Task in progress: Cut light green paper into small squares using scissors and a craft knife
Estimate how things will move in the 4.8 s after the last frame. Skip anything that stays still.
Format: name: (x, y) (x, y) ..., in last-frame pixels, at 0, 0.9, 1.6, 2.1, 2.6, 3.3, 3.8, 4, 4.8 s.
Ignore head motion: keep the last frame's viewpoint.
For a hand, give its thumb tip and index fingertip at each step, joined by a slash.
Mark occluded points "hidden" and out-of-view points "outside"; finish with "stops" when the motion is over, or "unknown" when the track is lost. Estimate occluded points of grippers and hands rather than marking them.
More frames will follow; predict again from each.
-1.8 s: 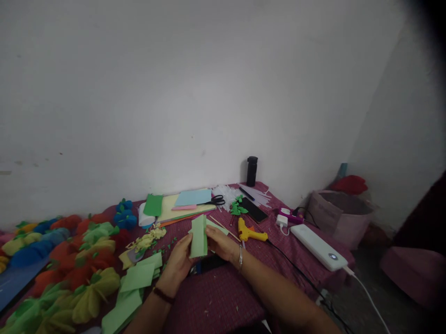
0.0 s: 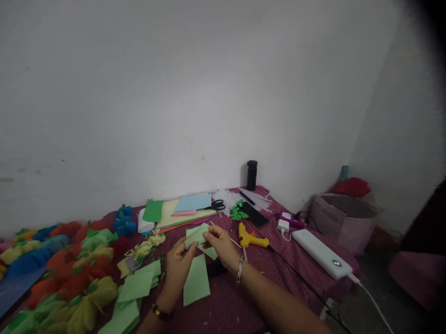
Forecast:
light green paper piece: (197, 236) (199, 236) (199, 237) (199, 238) (198, 238) (199, 238) (199, 238) (199, 238) (200, 262)
left hand: (196, 242)/(197, 239) (192, 241)/(191, 245) (190, 240)/(185, 233) (192, 241)/(193, 242) (192, 242)/(193, 244) (190, 241)/(191, 247) (191, 242)/(191, 251) (191, 243)/(192, 252) (204, 252)/(198, 260)
right hand: (203, 234)/(206, 237) (207, 233)/(209, 238) (206, 236)/(210, 240) (206, 235)/(211, 241) (206, 235)/(210, 240) (207, 233)/(210, 237) (206, 233)/(212, 237) (207, 233)/(213, 238) (203, 246)/(206, 249)

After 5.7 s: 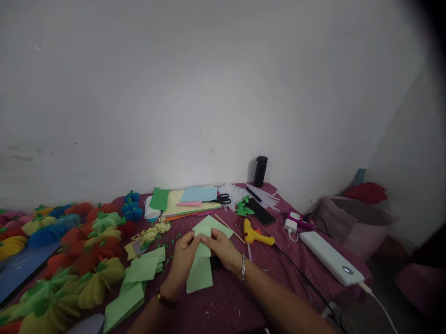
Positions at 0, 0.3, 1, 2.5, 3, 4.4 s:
light green paper piece: (203, 242) (207, 245) (181, 229) (213, 238) (162, 258) (146, 266)
light green paper piece: (199, 275) (199, 275) (199, 275) (199, 275) (199, 275) (196, 248)
left hand: (202, 235)/(199, 242) (206, 239)/(204, 242) (183, 226)/(179, 230) (212, 246)/(206, 263) (174, 279)/(171, 258) (196, 232)/(197, 237)
right hand: (201, 238)/(205, 241) (210, 226)/(213, 238) (208, 229)/(208, 241) (215, 223)/(219, 228) (210, 231)/(212, 234) (197, 255)/(194, 248)

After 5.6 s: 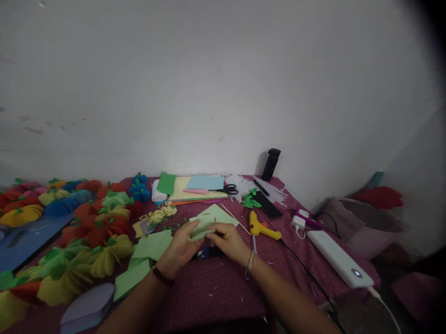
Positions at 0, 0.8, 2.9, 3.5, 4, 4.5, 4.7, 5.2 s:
light green paper piece: (203, 229) (206, 224) (208, 227) (209, 228) (207, 235) (209, 235) (207, 234) (193, 221)
right hand: (208, 234)/(205, 237) (213, 226)/(215, 232) (217, 219)/(217, 218) (217, 226)/(219, 226) (210, 230)/(213, 227) (213, 220)/(217, 230) (210, 223)/(215, 233) (212, 223)/(209, 236)

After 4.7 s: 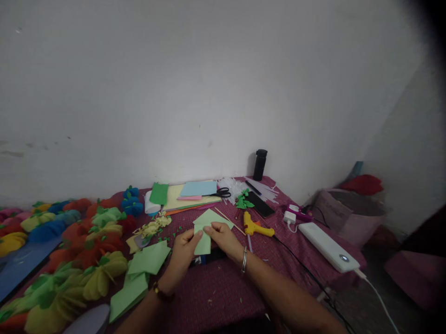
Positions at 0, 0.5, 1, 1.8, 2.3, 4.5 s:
light green paper piece: (202, 239) (187, 228) (200, 239) (207, 236) (204, 231) (148, 234)
left hand: (204, 232)/(204, 239) (188, 222)/(189, 226) (203, 229)/(205, 236) (213, 245)/(208, 261) (205, 235)/(205, 244) (146, 231)/(147, 225)
right hand: (204, 228)/(210, 237) (205, 228)/(204, 242) (202, 235)/(203, 246) (215, 214)/(217, 226) (208, 228)/(211, 235) (215, 239)/(210, 223)

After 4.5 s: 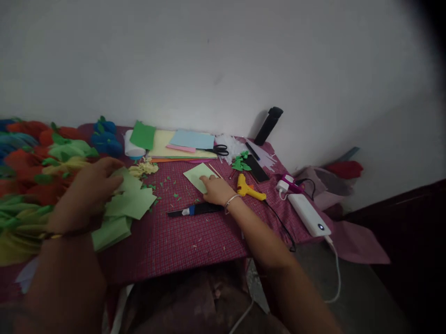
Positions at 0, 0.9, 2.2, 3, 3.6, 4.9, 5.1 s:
larger light green paper sheet: (201, 177) (209, 173) (200, 196) (204, 177) (168, 194) (207, 192) (204, 181)
left hand: (121, 175)/(124, 169) (179, 183)/(178, 169) (189, 190)/(188, 180) (179, 175)/(195, 185) (190, 188)/(188, 198) (188, 184)/(192, 184) (197, 194)/(193, 175)
right hand: (205, 194)/(201, 179) (214, 178)/(211, 180) (201, 190)/(195, 184) (220, 178)/(212, 178) (205, 190)/(193, 192) (193, 190)/(189, 181) (207, 180)/(203, 165)

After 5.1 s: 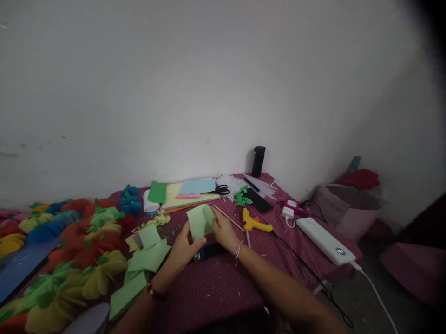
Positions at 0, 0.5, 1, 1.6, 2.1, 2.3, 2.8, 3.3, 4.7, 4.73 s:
larger light green paper sheet: (201, 222) (199, 228) (197, 225) (182, 235) (181, 238) (180, 238) (186, 249) (201, 265) (186, 240) (185, 239)
left hand: (203, 236)/(199, 219) (188, 229)/(189, 220) (168, 218)/(180, 211) (186, 228)/(187, 214) (184, 228)/(187, 213) (186, 232)/(188, 211) (195, 255)/(208, 234) (208, 269)/(221, 264) (185, 225)/(186, 233) (183, 225)/(185, 232)
right hand: (212, 221)/(206, 208) (213, 226)/(207, 225) (215, 223)/(213, 225) (204, 241)/(196, 249) (203, 244)/(197, 253) (202, 245)/(195, 255) (206, 235)/(200, 224) (198, 245)/(200, 243) (188, 258)/(198, 258) (188, 260)/(198, 259)

